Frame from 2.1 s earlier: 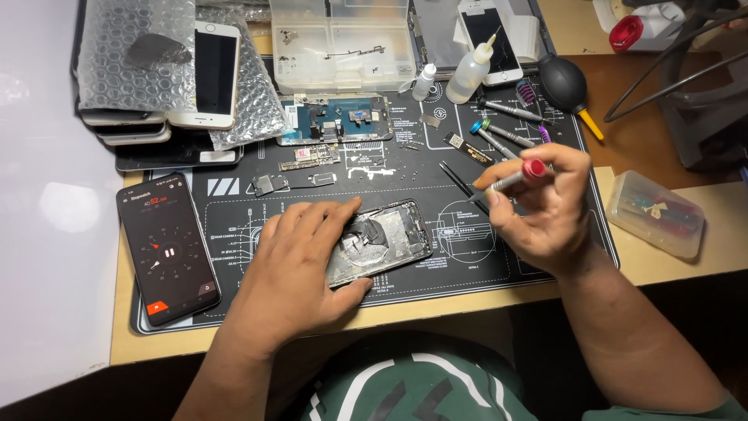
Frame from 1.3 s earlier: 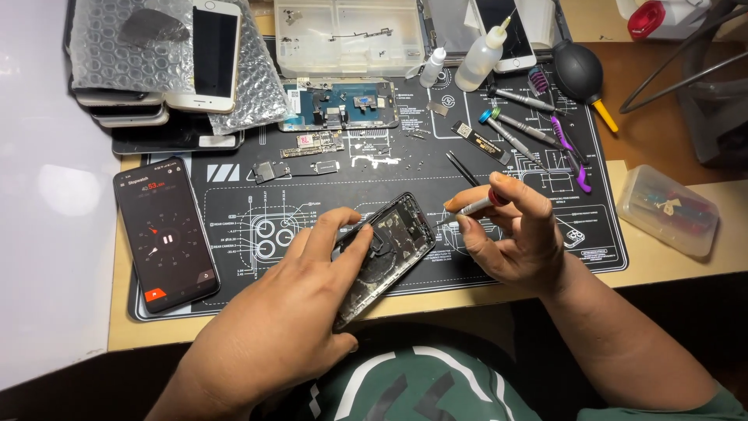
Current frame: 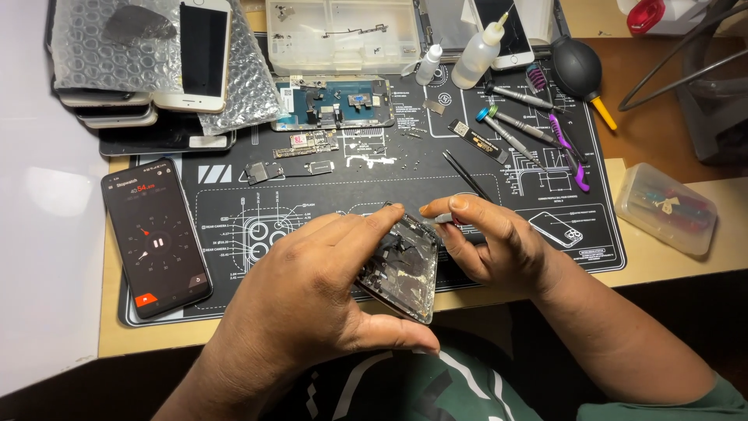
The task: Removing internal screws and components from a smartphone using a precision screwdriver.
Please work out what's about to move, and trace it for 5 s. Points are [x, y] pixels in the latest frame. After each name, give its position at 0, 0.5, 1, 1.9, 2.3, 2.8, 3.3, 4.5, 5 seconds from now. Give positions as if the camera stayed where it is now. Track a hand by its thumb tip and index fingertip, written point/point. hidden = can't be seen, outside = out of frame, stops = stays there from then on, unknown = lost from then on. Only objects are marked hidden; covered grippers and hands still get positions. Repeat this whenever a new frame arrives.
opened smartphone chassis: [400, 267] [404, 265] [400, 267] [400, 267] [400, 268] [397, 267] [368, 266] [362, 240] [372, 219]
red-capped precision screwdriver: [442, 219] [431, 239] hidden hidden [428, 228] [438, 218] [467, 122] [442, 182] [427, 198]
left hand: [433, 353]/[398, 210] [417, 315]/[392, 221] [425, 344]/[388, 238] [430, 346]/[387, 235] [429, 345]/[388, 236] [428, 347]/[387, 237] [351, 346]/[337, 230] [362, 286]/[347, 171] [388, 272]/[339, 148]
right hand: [446, 231]/[460, 210] [430, 267]/[415, 257] [432, 256]/[411, 254] [445, 243]/[422, 239] [430, 247]/[426, 235] [445, 234]/[449, 225] [452, 158]/[443, 141] [437, 205]/[479, 149] [430, 212]/[446, 176]

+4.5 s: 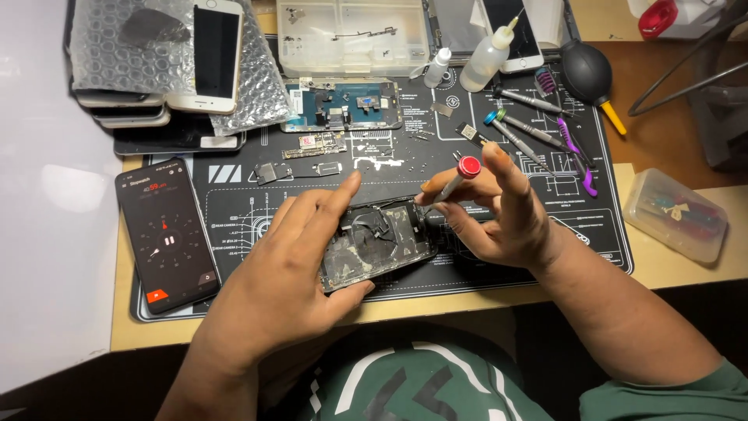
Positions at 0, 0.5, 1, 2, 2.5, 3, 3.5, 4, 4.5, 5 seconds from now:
opened smartphone chassis: [369, 243] [380, 223] [390, 217] [397, 212] [396, 212] [394, 214] [393, 214] [388, 222] stops
red-capped precision screwdriver: [450, 187] [434, 203] [430, 202] hidden hidden [426, 199] [428, 194] [429, 191] [430, 190] [455, 166]
left hand: [368, 289]/[356, 175] [395, 276]/[349, 154] [400, 268]/[362, 146] [412, 263]/[371, 138] [405, 264]/[368, 138] [403, 265]/[361, 137] [402, 266]/[360, 139] [391, 268]/[349, 147] [389, 270]/[345, 146] [387, 269]/[343, 149]
right hand: [444, 209]/[488, 156] [437, 216]/[454, 182] [433, 216]/[445, 186] [417, 233]/[417, 198] [415, 221]/[422, 197] [412, 224]/[429, 186] [432, 211]/[439, 169] [430, 211]/[438, 171] [431, 210]/[440, 172] [448, 189]/[475, 156]

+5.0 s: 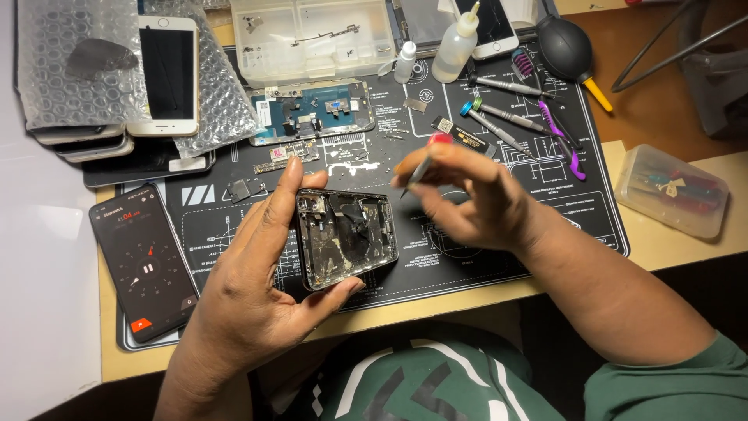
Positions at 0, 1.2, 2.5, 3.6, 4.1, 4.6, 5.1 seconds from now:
opened smartphone chassis: [347, 237] [322, 251] [345, 255] [355, 256] [356, 249] [359, 246] [361, 244]
red-capped precision screwdriver: [420, 170] [458, 121] [448, 155] [446, 151] [449, 146] [452, 144] [449, 153]
left hand: [359, 283]/[293, 167] [323, 304]/[268, 204] [343, 297]/[302, 233] [355, 301]/[305, 236] [356, 287]/[313, 223] [354, 285]/[315, 219] [357, 287]/[318, 226]
right hand: [419, 192]/[435, 159] [455, 140]/[432, 132] [437, 178]/[473, 120] [436, 174]/[465, 115] [438, 166]/[470, 108] [439, 164]/[475, 107] [441, 173]/[466, 116]

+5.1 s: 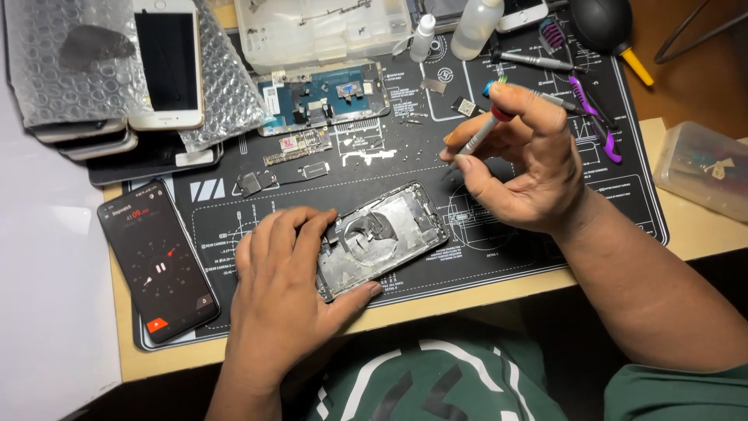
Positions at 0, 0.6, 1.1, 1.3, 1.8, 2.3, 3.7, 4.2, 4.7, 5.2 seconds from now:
opened smartphone chassis: [379, 240] [374, 240] [376, 245] [374, 247] [373, 231] [377, 227] [385, 223] [385, 228] [387, 225] [390, 223]
red-capped precision screwdriver: [476, 140] [468, 165] [471, 167] [466, 173] [517, 101] [503, 109] [428, 172] [424, 174] [434, 168] [461, 153]
left hand: [376, 285]/[332, 221] [376, 284]/[331, 216] [381, 291]/[336, 225] [379, 290]/[331, 226] [372, 272]/[329, 206] [368, 236]/[351, 204] [398, 256]/[372, 206] [399, 259]/[384, 205] [400, 259]/[386, 205] [396, 253]/[379, 199]
right hand: [465, 162]/[497, 99] [462, 189]/[479, 125] [467, 191]/[485, 127] [462, 199]/[481, 130] [512, 110]/[548, 37] [492, 127]/[532, 59] [419, 185]/[432, 163] [420, 187]/[434, 165] [424, 182]/[443, 155] [451, 166]/[475, 134]

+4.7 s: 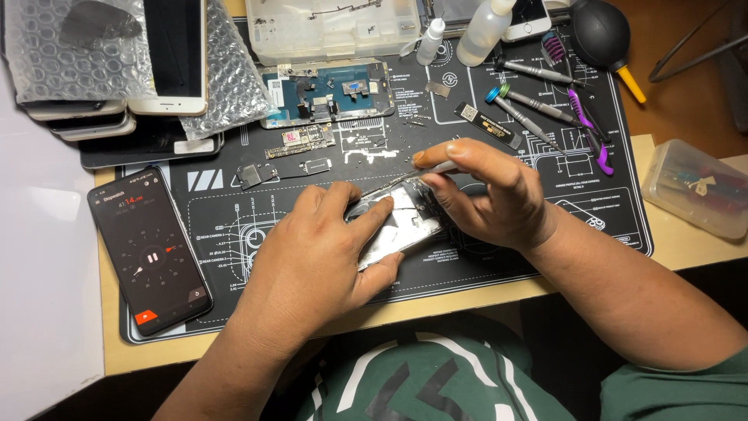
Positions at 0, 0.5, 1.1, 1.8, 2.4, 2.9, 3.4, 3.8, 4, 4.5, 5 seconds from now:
red-capped precision screwdriver: [441, 168] [468, 155] [452, 171] [451, 171] [447, 194] [433, 183] [436, 183] [431, 177] [434, 175] [489, 120] [469, 100]
left hand: [399, 258]/[387, 204] [395, 252]/[381, 197] [396, 247]/[372, 203] [396, 246]/[370, 209] [394, 245]/[374, 208] [398, 246]/[372, 207] stops
right hand: [429, 182]/[452, 155] [455, 167]/[484, 137] [438, 181]/[458, 162] [439, 182]/[456, 163] [445, 207]/[436, 202] [445, 202]/[439, 179] [455, 194]/[445, 176] [435, 185]/[441, 178] [433, 185]/[444, 170] [473, 141]/[454, 134] [446, 149]/[447, 88]

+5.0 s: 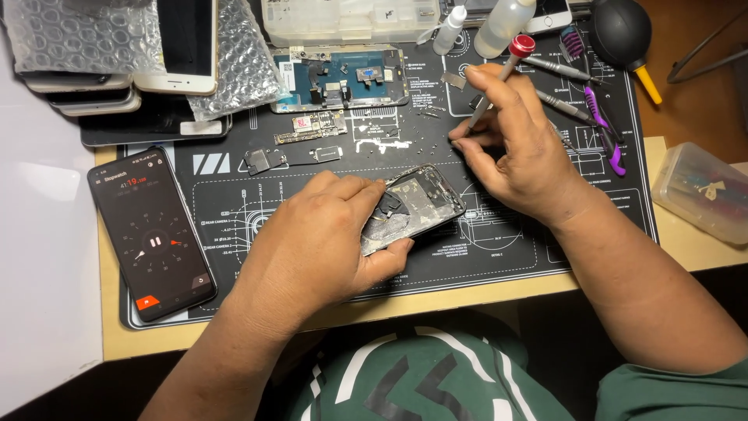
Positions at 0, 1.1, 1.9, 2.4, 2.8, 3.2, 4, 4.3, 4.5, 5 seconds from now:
red-capped precision screwdriver: [490, 92] [467, 159] [468, 191] [462, 199] [459, 207] [458, 196] [447, 204] [447, 201] [443, 200] [437, 198]
left hand: [408, 247]/[381, 194] [407, 242]/[379, 202] [406, 242]/[379, 203] [408, 244]/[382, 195] [408, 244]/[380, 201] [408, 249]/[379, 196] [410, 256]/[384, 214] stops
right hand: [462, 142]/[469, 78] [457, 170]/[480, 129] [455, 201]/[459, 200] [455, 211]/[449, 205] [464, 229]/[449, 224] [468, 218]/[454, 203] [451, 211]/[448, 197] [450, 208]/[451, 208] [447, 206]/[469, 223] [438, 192]/[475, 212]

